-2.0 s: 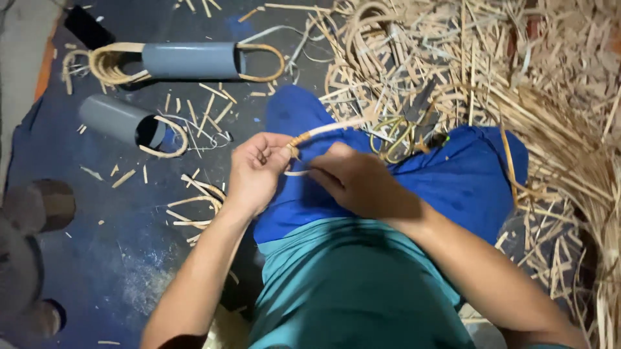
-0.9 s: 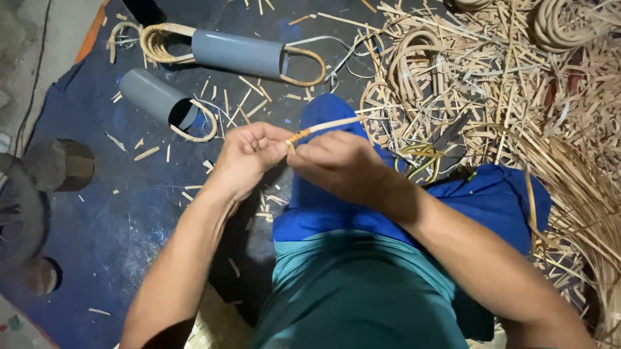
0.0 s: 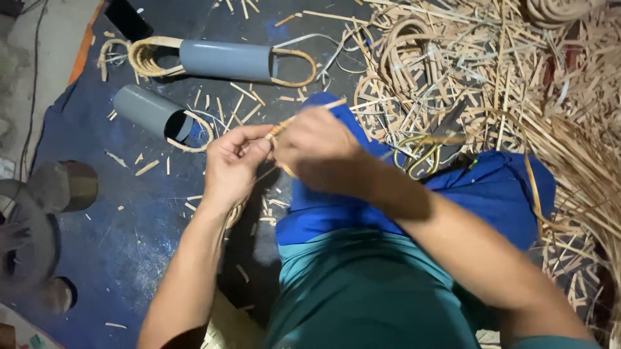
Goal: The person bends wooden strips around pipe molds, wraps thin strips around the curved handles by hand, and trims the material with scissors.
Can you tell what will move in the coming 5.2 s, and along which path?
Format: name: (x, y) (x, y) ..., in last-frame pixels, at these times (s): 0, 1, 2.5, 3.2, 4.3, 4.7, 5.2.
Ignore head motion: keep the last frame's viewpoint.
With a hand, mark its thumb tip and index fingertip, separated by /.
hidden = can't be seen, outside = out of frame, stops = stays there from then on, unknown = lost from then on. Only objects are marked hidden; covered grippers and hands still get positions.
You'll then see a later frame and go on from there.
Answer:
U-shaped rattan handle: (278, 129) (287, 139) (284, 135) (289, 146) (307, 157) (296, 141) (291, 132)
thin orange wrapping strip: (285, 167) (287, 153) (334, 120) (291, 151) (332, 151) (326, 125) (308, 161)
left hand: (268, 143)/(271, 130) (273, 149)/(278, 139) (271, 146)/(274, 140) (286, 150)/(291, 142) (295, 162)/(292, 147) (279, 148)/(282, 142) (280, 144)/(283, 139)
right hand: (288, 159)/(285, 159) (301, 173)/(297, 169) (367, 131)/(364, 129) (300, 162)/(297, 154) (293, 142)/(297, 146) (357, 128)/(351, 132) (330, 150)/(334, 146)

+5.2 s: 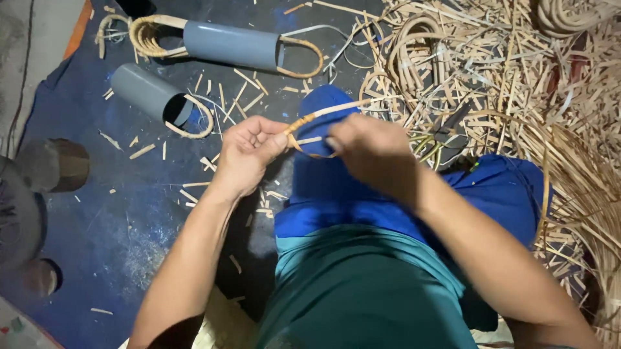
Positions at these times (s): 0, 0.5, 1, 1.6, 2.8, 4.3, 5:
U-shaped rattan handle: (296, 125) (302, 150) (317, 148) (302, 122) (322, 152) (296, 121) (305, 122)
thin orange wrapping strip: (312, 155) (308, 153) (337, 148) (331, 156) (316, 136) (332, 137) (296, 139)
left hand: (284, 137)/(288, 131) (298, 155)/(301, 150) (302, 155)/(306, 143) (286, 135)/(290, 126) (308, 157)/(306, 145) (279, 135)/(281, 128) (292, 136)/(294, 130)
right hand: (336, 145)/(339, 141) (303, 151)/(310, 146) (300, 138)/(304, 142) (378, 170)/(387, 172) (307, 131)/(310, 131) (409, 127)/(416, 126) (310, 158)/(306, 150)

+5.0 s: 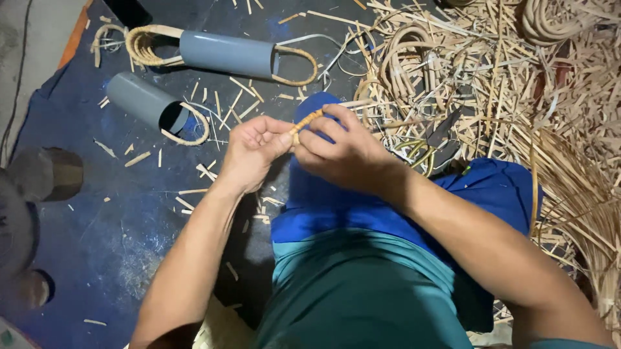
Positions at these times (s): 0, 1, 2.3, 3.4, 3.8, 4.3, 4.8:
U-shaped rattan handle: (304, 122) (312, 138) (324, 134) (379, 119) (385, 113) (405, 155) (389, 107)
thin orange wrapping strip: (295, 139) (293, 126) (365, 125) (372, 138) (373, 141) (402, 130) (386, 140)
left hand: (290, 137)/(293, 131) (298, 143)/(301, 135) (295, 167)/(321, 154) (355, 129)/(363, 118) (358, 124)/(366, 110) (388, 158)/(388, 155) (368, 114)/(375, 107)
right hand: (309, 157)/(305, 149) (305, 108)/(311, 107) (329, 168)/(328, 166) (381, 154)/(378, 146) (384, 166)/(370, 163) (423, 124)/(415, 110) (400, 175)/(392, 171)

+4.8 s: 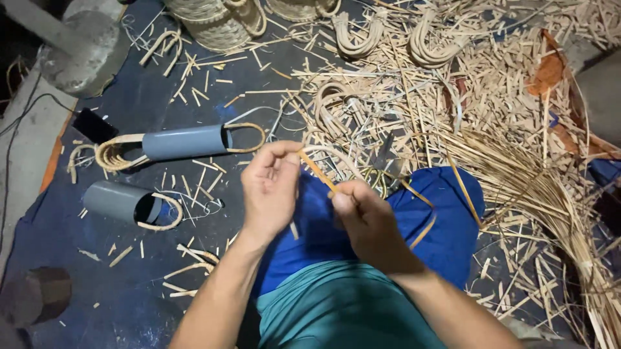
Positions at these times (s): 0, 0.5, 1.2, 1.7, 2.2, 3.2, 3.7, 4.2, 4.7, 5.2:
U-shaped rattan handle: (312, 148) (348, 182) (310, 165) (334, 199) (318, 183) (296, 167) (303, 173) (325, 191) (307, 172) (297, 164)
thin orange wrapping strip: (320, 174) (340, 162) (319, 189) (325, 190) (326, 193) (308, 184) (305, 188) (322, 173) (310, 190) (309, 179)
left hand: (297, 157)/(302, 151) (330, 186)/(336, 181) (292, 172)/(300, 164) (320, 202)/(320, 205) (297, 186)/(307, 184) (283, 173)/(286, 170) (286, 177)/(291, 173) (302, 191)/(316, 192) (294, 175)/(299, 169) (284, 172)/(289, 165)
right hand: (338, 200)/(333, 199) (347, 139)/(347, 133) (337, 212)/(334, 220) (336, 183)/(333, 176) (333, 197)/(333, 201) (323, 201)/(325, 195) (322, 215)/(317, 209) (330, 149)/(333, 148) (324, 211)/(326, 206) (326, 193)/(320, 184)

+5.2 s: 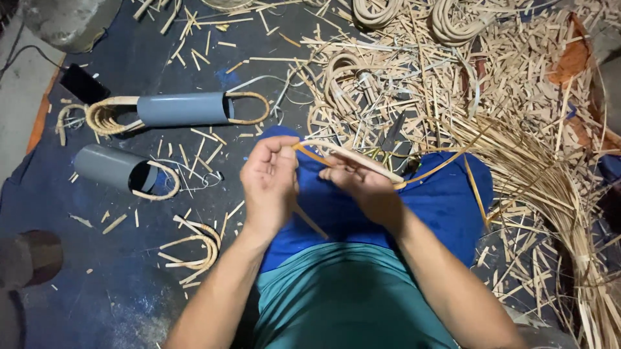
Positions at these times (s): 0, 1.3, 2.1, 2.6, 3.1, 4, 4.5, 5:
U-shaped rattan handle: (306, 142) (315, 156) (309, 150) (294, 142) (317, 177) (323, 176) (319, 165) (328, 165)
thin orange wrapping strip: (316, 158) (319, 168) (463, 167) (300, 158) (443, 93) (326, 159) (316, 170) (350, 176)
left hand: (291, 150)/(297, 143) (303, 160)/(308, 158) (297, 166)/(299, 146) (281, 149)/(288, 144) (313, 176)/(312, 179) (312, 176)/(319, 174) (306, 167)/(313, 163) (319, 170)/(322, 162)
right hand: (334, 175)/(328, 164) (336, 187)/(333, 179) (331, 162)/(338, 141) (315, 186)/(314, 179) (352, 183)/(339, 142) (346, 133)/(331, 115) (333, 181)/(347, 177) (369, 180)/(371, 159)

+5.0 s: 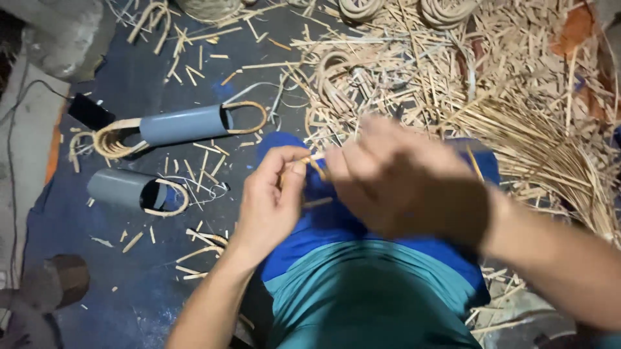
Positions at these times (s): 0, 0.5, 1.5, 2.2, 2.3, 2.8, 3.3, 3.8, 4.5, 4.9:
U-shaped rattan handle: (309, 159) (308, 164) (288, 151) (310, 172) (308, 176) (312, 181) (294, 182) (306, 184) stops
thin orange wrapping strip: (318, 171) (466, 176) (301, 163) (316, 161) (306, 159) (315, 195) (305, 191) (309, 192) (300, 165) (313, 197)
left hand: (300, 166)/(303, 157) (296, 163)/(304, 158) (277, 156)/(285, 149) (293, 174)/(303, 172) (295, 176)/(305, 177) (297, 180)/(309, 179) (283, 184)/(293, 179) (298, 185)/(306, 181) (290, 187)/(294, 184) (293, 181)/(302, 180)
right hand: (341, 172)/(334, 151) (326, 164)/(330, 162) (317, 183)/(311, 180) (318, 148)/(316, 150) (315, 138)/(312, 136) (333, 228)/(339, 223) (313, 209)/(305, 206) (316, 167)/(323, 167) (301, 146)/(312, 137) (326, 217)/(332, 211)

